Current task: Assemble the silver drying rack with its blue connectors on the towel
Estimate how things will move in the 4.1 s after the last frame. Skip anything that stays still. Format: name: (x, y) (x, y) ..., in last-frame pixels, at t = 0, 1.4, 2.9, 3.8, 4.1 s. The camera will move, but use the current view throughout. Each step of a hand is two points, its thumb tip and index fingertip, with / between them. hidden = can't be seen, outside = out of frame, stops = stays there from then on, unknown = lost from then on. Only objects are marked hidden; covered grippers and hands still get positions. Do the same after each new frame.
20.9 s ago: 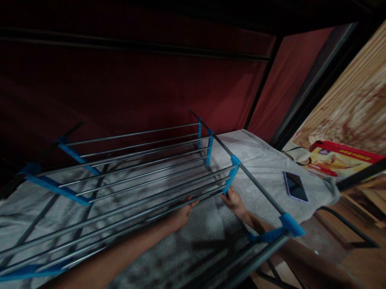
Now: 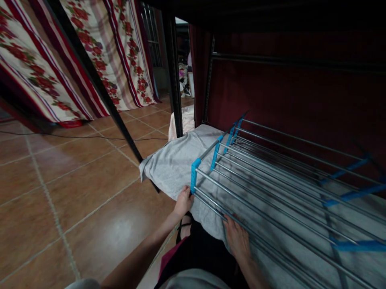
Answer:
silver drying rack with blue connectors: (274, 189) (273, 188) (261, 179) (263, 171) (263, 171)
silver metal rod: (259, 239) (259, 239) (241, 225) (255, 233) (255, 234)
left hand: (191, 197)/(194, 196) (193, 195)/(194, 196) (213, 232)/(227, 230) (255, 239)/(261, 240) (256, 239)/(260, 239)
right hand: (226, 223)/(224, 218) (228, 224)/(228, 219) (265, 258)/(262, 243) outside outside

